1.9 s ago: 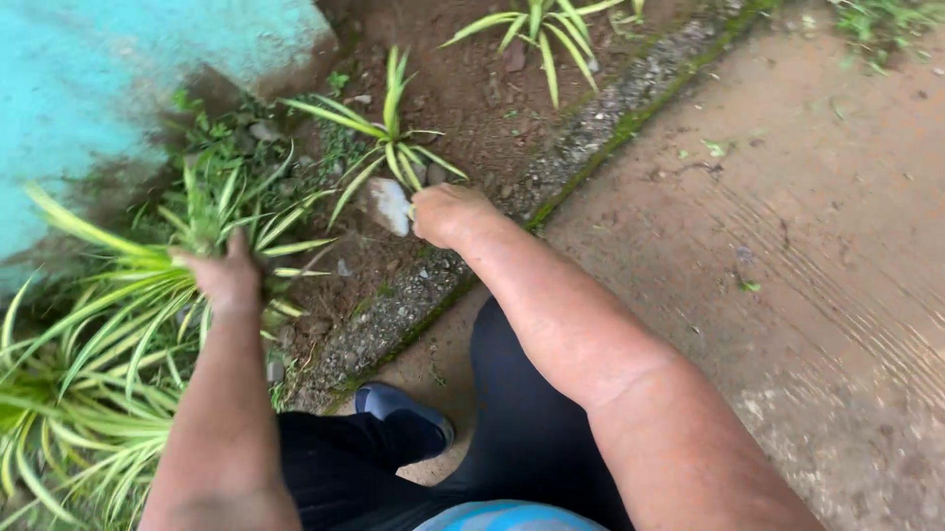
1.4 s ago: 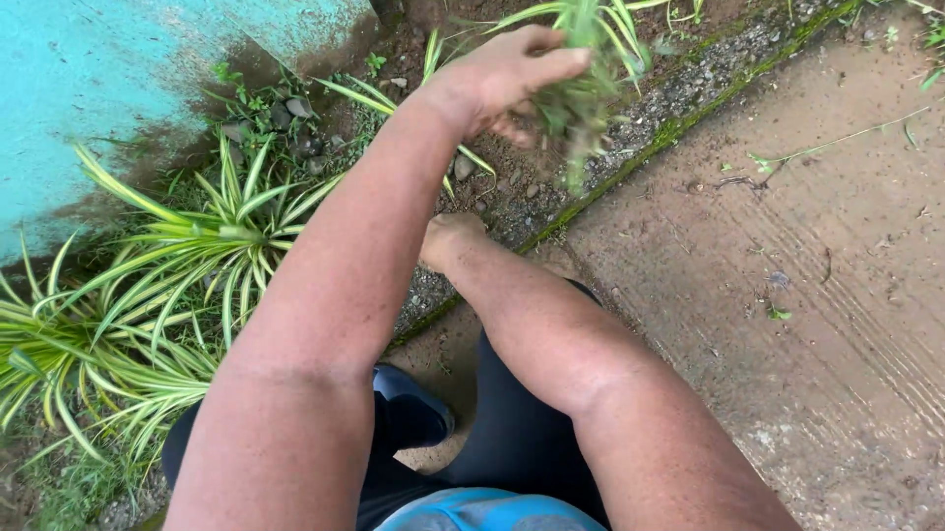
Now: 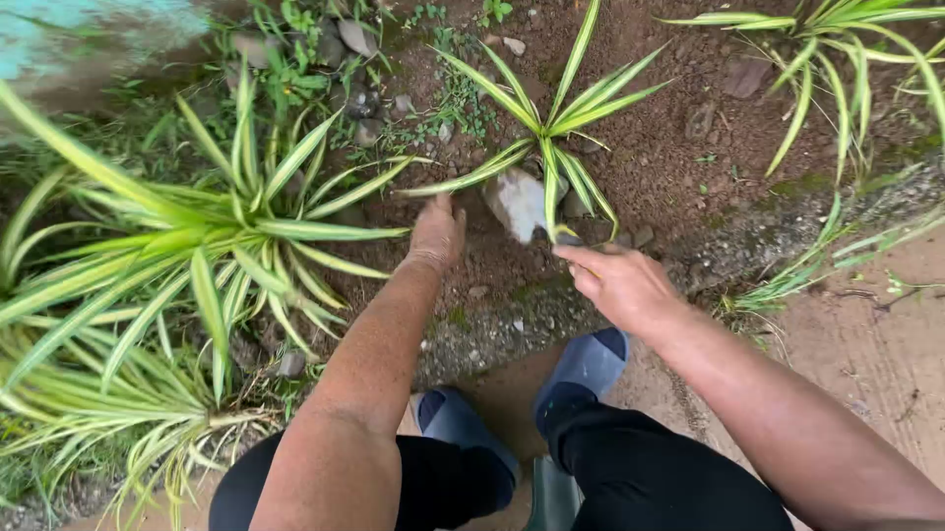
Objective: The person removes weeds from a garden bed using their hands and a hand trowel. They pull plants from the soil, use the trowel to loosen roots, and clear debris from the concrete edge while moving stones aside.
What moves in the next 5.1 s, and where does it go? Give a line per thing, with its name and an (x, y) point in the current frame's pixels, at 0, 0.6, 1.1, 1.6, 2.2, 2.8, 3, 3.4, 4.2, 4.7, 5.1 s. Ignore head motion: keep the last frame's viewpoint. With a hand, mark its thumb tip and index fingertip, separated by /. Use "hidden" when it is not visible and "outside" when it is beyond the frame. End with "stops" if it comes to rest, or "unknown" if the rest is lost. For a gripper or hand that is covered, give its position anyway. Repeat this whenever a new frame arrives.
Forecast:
hand trowel with black and yellow handle: (534, 218) (534, 195) (516, 171) (505, 176) (521, 172) (502, 159) (499, 160) (537, 189) (528, 198) (535, 211) (536, 208)
clump of small-leaved weeds: (461, 100) (461, 100) (461, 100) (461, 100) (461, 100) (416, 109) (398, 113) (368, 124) hidden hidden hidden
small broad-leaved weed: (496, 10) (496, 10) (496, 10) (496, 10) (496, 10) (496, 10) (496, 10) (496, 10) (496, 10) (505, 48) (463, 59)
left hand: (461, 216)/(447, 191) (484, 141)/(462, 96) (464, 102)/(457, 94) (443, 90)/(451, 96) (456, 113)/(443, 101) (424, 110)/(413, 107) (423, 101)/(421, 97) (375, 95)/(377, 96) (453, 112)/(441, 100) (502, 74)/(468, 51) (466, 67)/(445, 60)
right hand: (577, 276)/(560, 249) (552, 253)/(538, 228) (540, 214)/(518, 204) (523, 244)/(506, 219) (539, 245)/(522, 221) (536, 225)/(518, 202) (513, 222)/(498, 207) (573, 250)/(551, 233) (565, 260)/(542, 243) (580, 265)/(571, 223) (580, 260)/(572, 222)

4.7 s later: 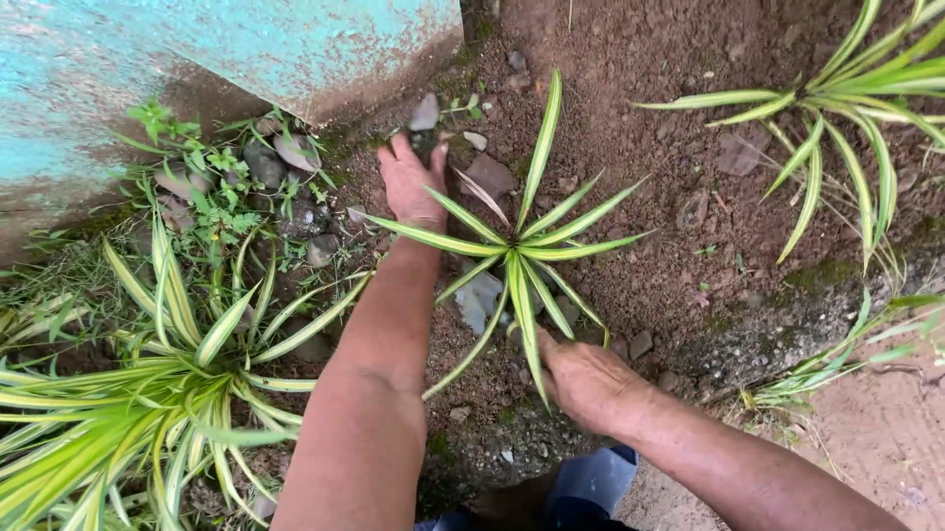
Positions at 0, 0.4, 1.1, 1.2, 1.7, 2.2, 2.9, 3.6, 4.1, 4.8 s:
hand trowel with black and yellow handle: (490, 310) (491, 307) (486, 303) (484, 305) (484, 307) (482, 308) (761, 366) (653, 236) (628, 248) (701, 238)
angular light grey stone: (424, 112) (424, 112) (424, 112) (424, 112) (424, 112) (424, 112) (424, 112) (510, 126) hidden hidden
small broad-leaved weed: (425, 143) (395, 146) hidden hidden hidden hidden hidden hidden hidden hidden
left hand: (441, 151)/(400, 134) (408, 141)/(387, 136) (425, 151)/(392, 134) (415, 147)/(396, 138) (410, 151)/(383, 151) (451, 130)/(450, 105) (411, 168)/(394, 173) (516, 151)/(503, 111) (516, 208)/(519, 180) (482, 195)/(476, 157)
right hand: (548, 370)/(534, 315) (546, 365)/(535, 314) (539, 368)/(526, 306) (538, 370)/(525, 306) (538, 370)/(525, 309) (537, 371)/(524, 309) (809, 423)/(780, 368) (666, 308)/(673, 258) (666, 324)/(657, 269) (721, 325)/(742, 264)

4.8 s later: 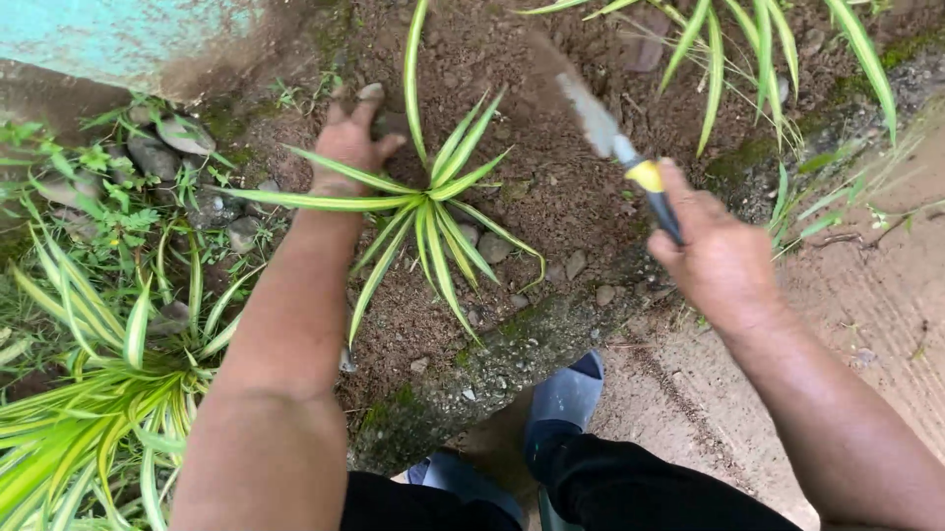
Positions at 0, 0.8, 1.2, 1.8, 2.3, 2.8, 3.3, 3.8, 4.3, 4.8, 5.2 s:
hand trowel with black and yellow handle: (617, 145) (697, 149) (575, 184) (548, 132) (580, 152) (637, 186) (643, 197) (580, 251) (573, 240) (568, 263) (606, 236)
rounded grey-brown stone: (495, 248) (495, 248) (495, 248) (495, 248) (495, 248) (495, 248) (508, 235) (520, 251) (508, 230) (463, 165) (508, 165)
left hand: (393, 147)/(376, 105) (402, 125)/(383, 111) (390, 157)/(369, 119) (348, 162)/(352, 142) (354, 182)/(342, 165) (485, 262)/(458, 216) (512, 255)/(492, 211) (518, 273)/(503, 229) (515, 246)/(495, 209) (478, 181)/(454, 159) (517, 185)/(494, 153)
right hand: (653, 234)/(662, 164) (712, 241)/(735, 171) (613, 270)/(619, 206) (585, 235)/(587, 162) (619, 252)/(618, 180) (690, 259)/(689, 200) (707, 266)/(698, 218) (614, 339)/(617, 284) (619, 319)/(612, 266) (617, 349)/(600, 298) (639, 335)/(646, 278)

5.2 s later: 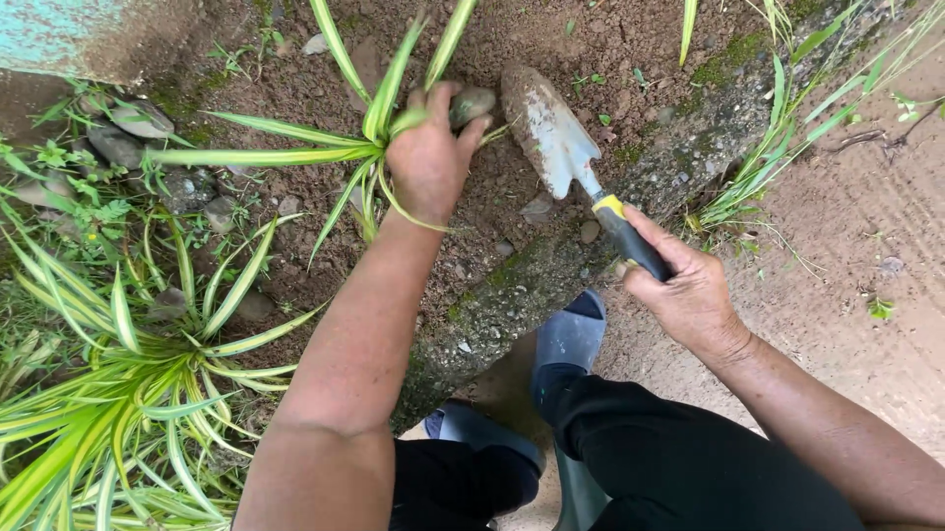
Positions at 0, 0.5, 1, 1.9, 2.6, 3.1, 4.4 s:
hand trowel with black and yellow handle: (582, 171) (595, 161) (582, 170) (613, 151) (598, 153) (594, 149) (605, 138)
angular light grey stone: (356, 198) (356, 198) (356, 198) (356, 198) (356, 198) (326, 199) (235, 218)
dark speckled stone: (187, 189) (187, 189) (187, 189) (187, 189) (187, 189) (187, 189) (158, 202)
left hand: (483, 126)/(452, 93) (468, 96)/(452, 68) (454, 120)/(443, 81) (508, 204)/(478, 181) (384, 226)/(367, 215) (350, 219)/(335, 213) (181, 206)/(155, 208)
right hand: (624, 274)/(628, 213) (636, 265)/(644, 204) (628, 262)/(626, 204) (648, 249)/(652, 187) (635, 244)/(642, 185) (633, 241)/(639, 182) (645, 228)/(655, 178)

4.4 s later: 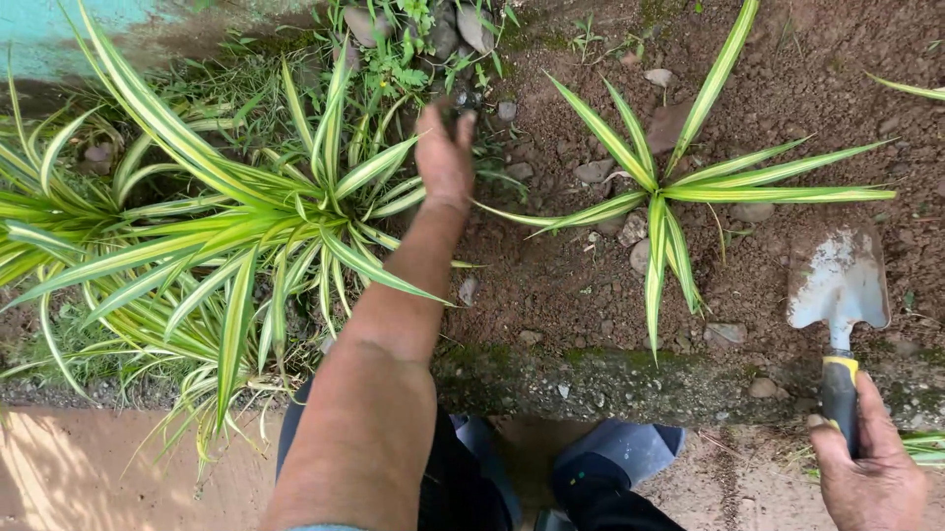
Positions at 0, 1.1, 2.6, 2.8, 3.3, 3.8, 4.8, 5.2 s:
hand trowel with black and yellow handle: (839, 327) (848, 324) (865, 331) (896, 337) (918, 354) (629, 392) (512, 444) (473, 427)
dark speckled stone: (461, 100) (612, 115) (549, 268) stops
left hand: (478, 117)/(456, 103) (611, 159)/(593, 101) (528, 159)/(521, 152) (539, 185)/(539, 167) (296, 318)/(296, 295) (74, 472)/(75, 437) (455, 383)/(457, 376) (383, 375)/(394, 372)
right hand: (813, 423)/(858, 392) (824, 421)/(872, 377) (833, 417)/(883, 376) (863, 416)/(924, 378) outside (669, 450)/(682, 378) (545, 505)/(542, 452) (506, 474)/(504, 432)

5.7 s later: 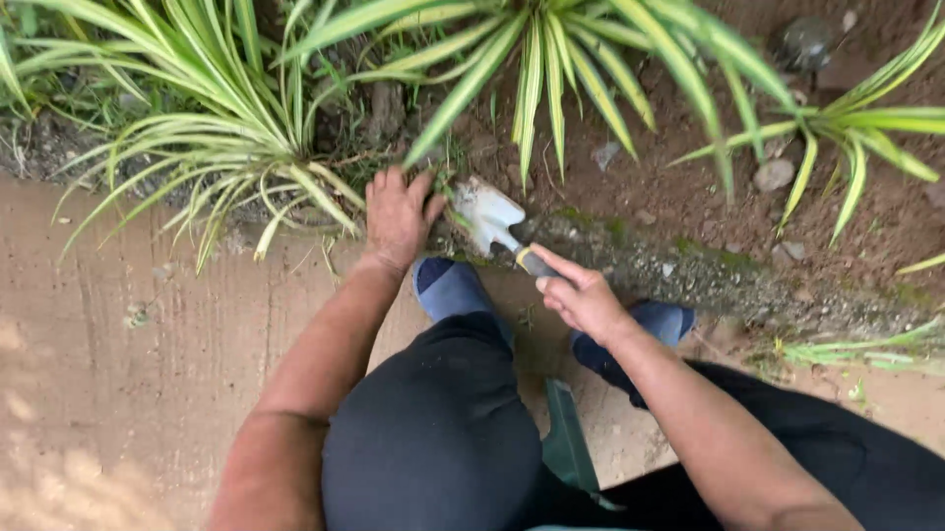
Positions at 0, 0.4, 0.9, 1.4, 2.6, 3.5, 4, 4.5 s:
hand trowel with black and yellow handle: (505, 239) (504, 236) (536, 257) (520, 240) (510, 216) (512, 245) (634, 220) (599, 235)
tuft of weeds with soil: (436, 174) (426, 179) (378, 204) (428, 158) (464, 143) (421, 137) (414, 106) hidden
left hand: (447, 203)/(433, 174) (441, 184)/(431, 170) (362, 154)/(360, 144) (477, 160)/(452, 123) (441, 152)/(437, 135) (366, 92)/(344, 84) (421, 142)/(413, 117) (498, 130)/(473, 103)
right hand: (542, 287)/(532, 249) (556, 286)/(542, 253) (561, 312)/(559, 272) (541, 299)/(547, 258) (536, 280)/(519, 241) (548, 298)/(547, 251) (660, 296)/(663, 243) (630, 296)/(622, 250)

